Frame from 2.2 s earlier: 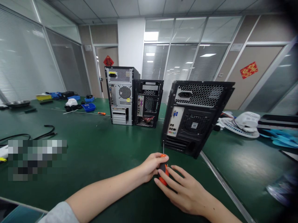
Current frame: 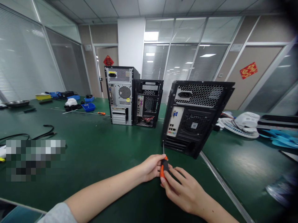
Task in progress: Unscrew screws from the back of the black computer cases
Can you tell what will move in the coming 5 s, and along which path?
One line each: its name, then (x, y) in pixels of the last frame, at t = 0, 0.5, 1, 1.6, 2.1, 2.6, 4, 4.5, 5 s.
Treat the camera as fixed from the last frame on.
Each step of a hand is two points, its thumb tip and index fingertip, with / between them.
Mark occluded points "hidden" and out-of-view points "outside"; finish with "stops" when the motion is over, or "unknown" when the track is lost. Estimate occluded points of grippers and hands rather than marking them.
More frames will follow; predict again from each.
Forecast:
left hand: (165, 154)/(167, 160) (164, 155)/(170, 161) (164, 158)/(171, 161) (165, 158)/(173, 159) (165, 158)/(172, 158) (166, 158)/(169, 158) (170, 157)/(166, 158) stops
right hand: (167, 185)/(162, 183) (167, 184)/(165, 183) (167, 182)/(170, 186) (166, 181)/(173, 185) (167, 183)/(169, 177) (167, 188)/(161, 180) (173, 189)/(159, 179) (173, 190)/(160, 181) (172, 187)/(164, 181)

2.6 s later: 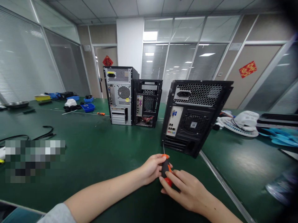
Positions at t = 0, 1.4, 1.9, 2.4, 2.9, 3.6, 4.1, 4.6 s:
right hand: (166, 187)/(160, 180) (172, 189)/(158, 179) (172, 190)/(159, 181) (171, 187)/(163, 181) (170, 186)/(165, 183) (167, 182)/(169, 181) (167, 179)/(172, 182) (166, 180)/(172, 185)

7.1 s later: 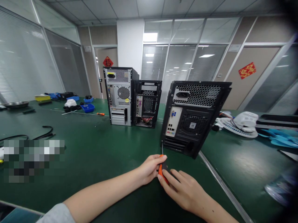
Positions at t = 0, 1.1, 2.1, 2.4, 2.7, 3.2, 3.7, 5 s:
left hand: (168, 156)/(166, 159) (162, 154)/(165, 161) (162, 157)/(172, 161) (162, 157)/(171, 160) (162, 156)/(170, 159) (163, 155)/(169, 159) (165, 155)/(169, 159) (168, 156)/(166, 159)
right hand: (170, 186)/(159, 179) (171, 183)/(164, 180) (169, 178)/(167, 178) (166, 181)/(168, 179) (166, 181)/(167, 179) (166, 185)/(165, 179) (171, 190)/(160, 179) (171, 188)/(154, 179)

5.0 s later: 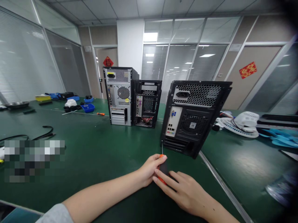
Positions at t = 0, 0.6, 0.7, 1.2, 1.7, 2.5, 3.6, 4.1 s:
left hand: (168, 156)/(166, 159) (168, 156)/(165, 160) (168, 156)/(164, 160) (169, 156)/(166, 161) (168, 155)/(168, 162) (162, 154)/(168, 162) (162, 158)/(171, 161) (163, 159)/(171, 161)
right hand: (170, 188)/(154, 180) (169, 187)/(155, 180) (169, 187)/(155, 180) (169, 186)/(157, 180) (169, 184)/(159, 178) (168, 181)/(163, 181) (167, 179)/(167, 180) (170, 177)/(170, 180)

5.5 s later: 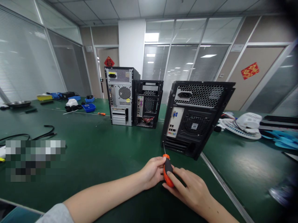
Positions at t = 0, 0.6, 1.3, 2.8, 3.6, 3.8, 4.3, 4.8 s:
left hand: (166, 158)/(168, 161) (167, 156)/(163, 160) (168, 155)/(161, 160) (171, 161)/(161, 160) (167, 155)/(165, 161) (166, 155)/(165, 161) (167, 156)/(169, 163) (167, 157)/(170, 164)
right hand: (168, 181)/(166, 172) (172, 181)/(161, 175) (174, 185)/(156, 177) (169, 188)/(157, 182) (171, 185)/(160, 181) (171, 184)/(160, 180) (171, 183)/(162, 180) (172, 182)/(165, 181)

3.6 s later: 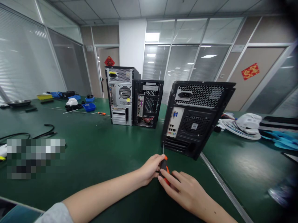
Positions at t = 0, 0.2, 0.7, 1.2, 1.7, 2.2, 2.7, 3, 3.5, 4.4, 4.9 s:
left hand: (167, 154)/(165, 161) (166, 154)/(165, 161) (167, 155)/(169, 163) (167, 156)/(170, 163) (165, 158)/(171, 164) (166, 158)/(172, 165) (166, 161)/(172, 164) (165, 160)/(171, 163) (167, 160)/(168, 163) (169, 159)/(163, 163) (171, 160)/(161, 162)
right hand: (171, 184)/(160, 180) (171, 183)/(160, 179) (171, 182)/(162, 179) (172, 181)/(165, 180) (171, 179)/(166, 181) (170, 179)/(169, 180) (167, 179)/(169, 179) (167, 182)/(168, 179) (167, 185)/(163, 178) (171, 187)/(157, 179) (170, 186)/(156, 177)

